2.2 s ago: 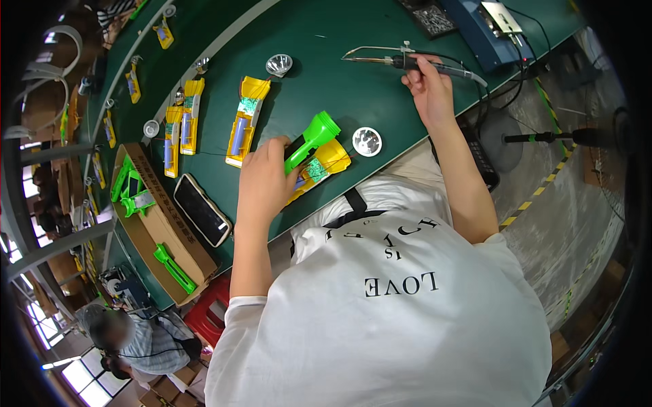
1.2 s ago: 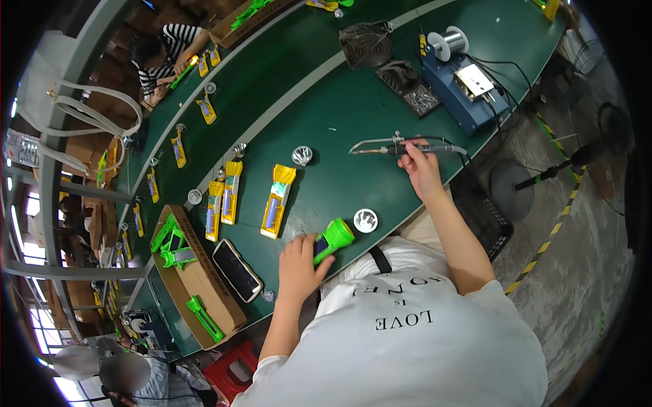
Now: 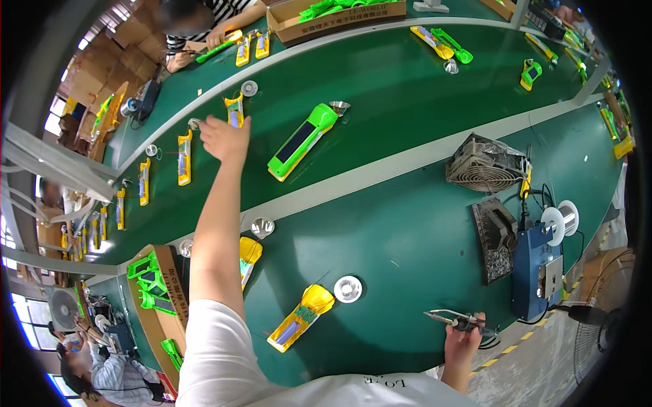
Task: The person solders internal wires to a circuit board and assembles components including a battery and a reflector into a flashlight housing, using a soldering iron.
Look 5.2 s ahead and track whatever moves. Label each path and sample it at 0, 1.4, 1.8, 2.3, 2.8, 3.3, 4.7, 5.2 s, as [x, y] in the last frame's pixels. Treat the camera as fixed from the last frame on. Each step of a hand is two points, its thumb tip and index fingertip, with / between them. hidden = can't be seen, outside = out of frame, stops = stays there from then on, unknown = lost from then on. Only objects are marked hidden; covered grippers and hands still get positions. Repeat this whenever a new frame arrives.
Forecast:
soldering iron with solder feeder: [464, 325] [458, 346] [449, 348] [431, 357] [404, 363] [401, 365] [397, 367] [395, 370]
yellow flashlight housing with battery: [235, 113] [354, 351] [361, 349] [359, 351] [359, 349] hidden hidden [360, 349]
silver reflector: [250, 89] [398, 341] stops
left hand: [245, 118]/[215, 119] [334, 371]/[325, 355] [351, 359]/[352, 355] [346, 351]/[344, 351] [346, 348]/[345, 348] unknown
right hand: [477, 329]/[475, 322] [474, 350]/[468, 337] [460, 353]/[457, 343] [437, 361]/[440, 353] [408, 367]/[414, 359] [405, 370]/[411, 362] [401, 373]/[408, 365] [398, 375]/[406, 367]

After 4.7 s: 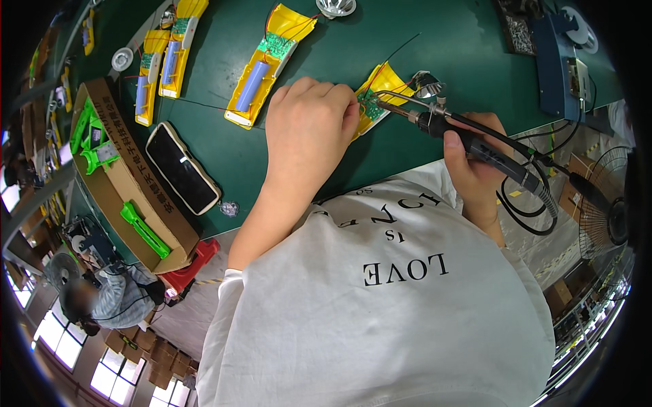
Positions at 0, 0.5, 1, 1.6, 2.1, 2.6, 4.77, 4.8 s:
soldering iron with solder feeder: [436, 124] [433, 127] [444, 124] [456, 121] [461, 118] [461, 131] [443, 134] [443, 134]
yellow flashlight housing with battery: hidden [368, 110] [369, 110] [353, 118] [353, 118] [363, 109] [366, 104] [365, 104]
right hand: [444, 134]/[451, 120] [441, 135]/[450, 122] [452, 134]/[462, 119] [464, 131]/[473, 116] [469, 131]/[478, 114] [473, 136]/[480, 123] [450, 142]/[459, 128] [450, 141]/[458, 127]

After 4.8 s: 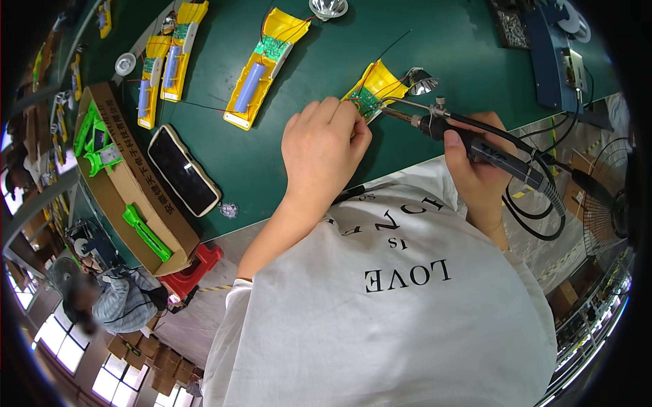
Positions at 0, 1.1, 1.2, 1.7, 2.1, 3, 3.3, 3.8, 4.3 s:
soldering iron with solder feeder: [437, 127] [489, 96] [480, 91] [493, 102] [523, 94] [506, 97] [437, 104] [391, 110] [380, 110]
yellow flashlight housing with battery: [361, 103] [342, 146] stops
green flashlight cover with solar panel: [104, 158] [104, 158] [104, 158] [97, 180] [348, 105] stops
left hand: [353, 124]/[350, 125] [145, 182]/[138, 177] [119, 184]/[123, 186] [99, 190]/[89, 184] [324, 108]/[323, 95] [352, 157]/[348, 150] [317, 161]/[312, 157] [301, 147]/[298, 143] [303, 144]/[298, 143]
right hand: [444, 134]/[452, 120] [512, 100]/[502, 88] [504, 96]/[495, 86] [514, 109]/[505, 93] [548, 108]/[539, 90] [534, 105]/[523, 90] [452, 105]/[451, 88] [397, 106]/[397, 94] [386, 107]/[387, 96]

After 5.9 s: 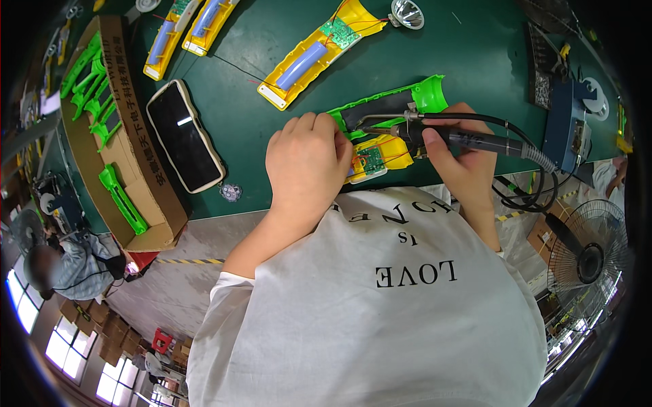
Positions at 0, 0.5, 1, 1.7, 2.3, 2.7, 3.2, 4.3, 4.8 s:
soldering iron with solder feeder: [420, 133] [421, 133] [420, 133] [418, 134] [421, 132] [423, 131] [489, 118] [506, 111] [437, 131]

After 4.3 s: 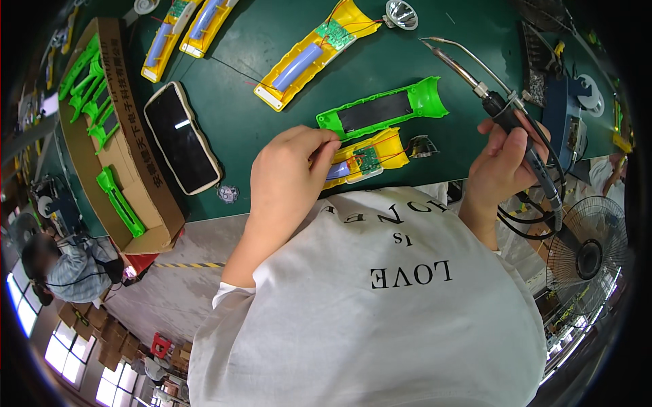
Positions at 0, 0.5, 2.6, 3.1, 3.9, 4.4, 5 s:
soldering iron with solder feeder: [499, 108] [431, 129] [410, 133] [407, 135] [409, 134] [409, 133] [421, 131]
right hand: [517, 129]/[516, 112] [441, 129]/[445, 118] [416, 132]/[421, 120] [416, 141]/[419, 130] [418, 139]/[420, 128] [417, 138]/[419, 127] [427, 135]/[430, 120]

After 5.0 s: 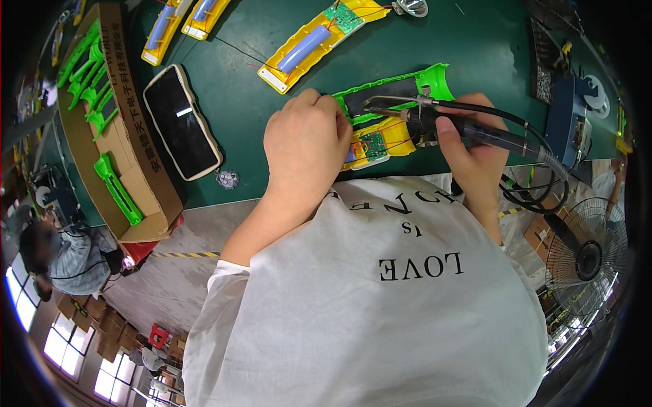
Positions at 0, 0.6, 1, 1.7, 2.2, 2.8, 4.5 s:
soldering iron with solder feeder: [430, 118] [474, 70] [439, 80] [469, 122] [459, 123] [449, 121] [447, 121]
green flashlight cover with solar panel: [388, 96] [392, 95] [371, 97] stops
left hand: [338, 120]/[333, 119] [337, 118]/[330, 117] [375, 132]/[373, 124] [371, 122]/[367, 118] [370, 118]/[364, 119] [365, 117]/[359, 115] [364, 115]/[356, 113]
right hand: [436, 122]/[440, 107] [489, 73]/[482, 64] [455, 81]/[451, 73] [478, 131]/[486, 117] [465, 130]/[472, 120] [454, 125]/[458, 119] [454, 129]/[457, 116]

